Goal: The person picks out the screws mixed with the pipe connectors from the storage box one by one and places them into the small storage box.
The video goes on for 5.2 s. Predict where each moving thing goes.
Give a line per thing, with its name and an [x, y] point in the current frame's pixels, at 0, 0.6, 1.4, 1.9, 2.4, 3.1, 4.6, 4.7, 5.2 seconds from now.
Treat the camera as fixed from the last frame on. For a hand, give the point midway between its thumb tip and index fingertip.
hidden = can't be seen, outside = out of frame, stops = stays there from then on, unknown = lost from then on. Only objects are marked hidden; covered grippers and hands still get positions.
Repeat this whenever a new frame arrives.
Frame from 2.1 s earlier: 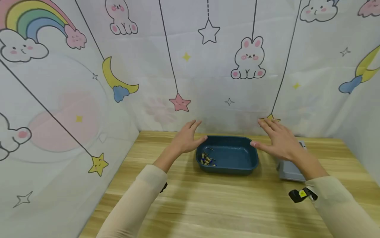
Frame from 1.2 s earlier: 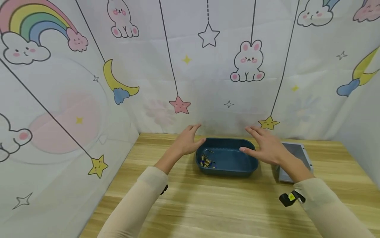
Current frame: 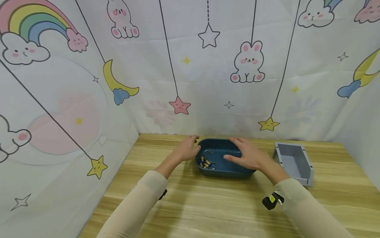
left hand: [197, 141] [197, 142] [196, 147] stops
right hand: [223, 146] [219, 149] [211, 152] [209, 155] [209, 157] [211, 160] stops

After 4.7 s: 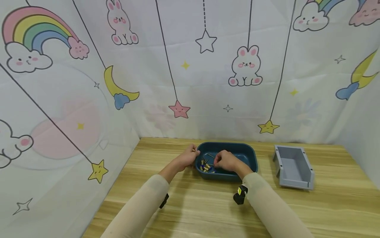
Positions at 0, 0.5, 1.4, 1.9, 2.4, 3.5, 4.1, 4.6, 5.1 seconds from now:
small thin metal screw: [214, 166] [214, 166] [214, 166] [215, 165] [217, 162] [221, 159] [225, 157] [231, 155] [238, 155]
right hand: [211, 165] [212, 166] [212, 166] [212, 165] [215, 162] [219, 159] [224, 157] [229, 156] [236, 155]

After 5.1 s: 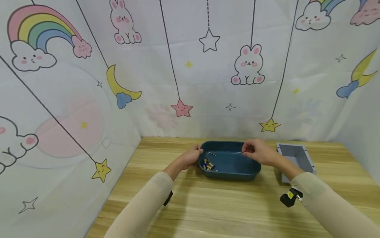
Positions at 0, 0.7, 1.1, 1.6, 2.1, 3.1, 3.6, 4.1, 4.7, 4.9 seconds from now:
small thin metal screw: [240, 153] [247, 152] [248, 151] [250, 149] [254, 147] [267, 146] [273, 146] [278, 145] [284, 145] [286, 146]
right hand: [239, 153] [245, 152] [247, 151] [248, 149] [253, 148] [264, 145] [269, 145] [275, 145] [279, 146] [282, 146]

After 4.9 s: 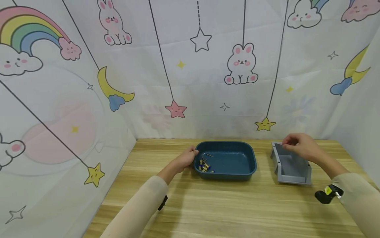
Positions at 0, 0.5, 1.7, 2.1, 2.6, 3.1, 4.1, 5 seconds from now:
right hand: [277, 145] [279, 146] [278, 148] [276, 148] [268, 147] [258, 146] [236, 147] [224, 152]

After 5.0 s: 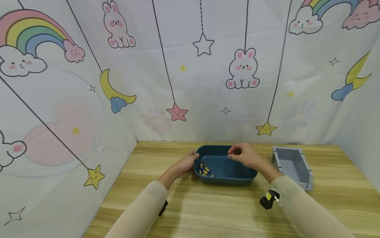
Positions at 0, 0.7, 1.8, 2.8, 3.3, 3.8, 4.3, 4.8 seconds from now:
right hand: [225, 155] [224, 158] [223, 159] [219, 159] [217, 158] [211, 161] [209, 163] [206, 165]

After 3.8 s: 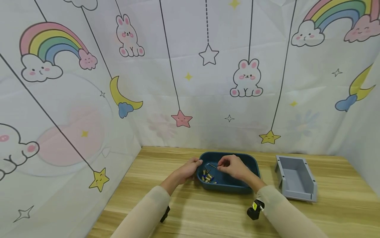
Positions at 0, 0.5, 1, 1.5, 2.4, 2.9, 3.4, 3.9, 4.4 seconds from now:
right hand: [214, 167] [212, 169] [209, 171] [208, 171] [210, 174] stops

